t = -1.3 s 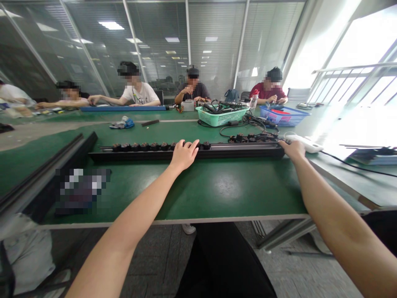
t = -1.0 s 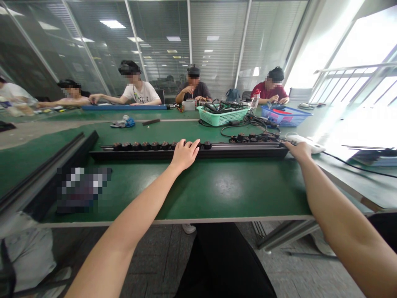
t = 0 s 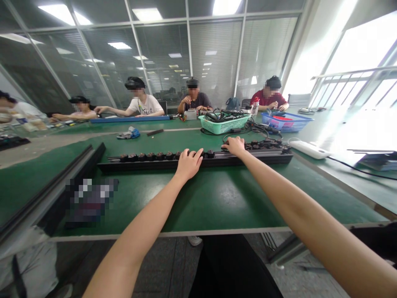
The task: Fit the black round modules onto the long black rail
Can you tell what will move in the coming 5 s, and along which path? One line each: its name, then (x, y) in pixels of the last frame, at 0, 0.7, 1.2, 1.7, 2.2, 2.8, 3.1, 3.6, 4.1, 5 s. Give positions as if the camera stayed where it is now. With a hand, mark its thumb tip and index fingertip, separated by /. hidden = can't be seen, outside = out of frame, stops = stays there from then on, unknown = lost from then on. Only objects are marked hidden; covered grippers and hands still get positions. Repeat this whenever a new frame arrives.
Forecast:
right hand: (223, 145)/(228, 145) (205, 150)/(205, 150) (209, 155)/(203, 152) (211, 155)/(205, 153) (209, 155)/(206, 152) (211, 155)/(207, 153) (211, 154)/(207, 151) (212, 154)/(209, 152) (213, 154)/(211, 154) (214, 154)/(212, 154)

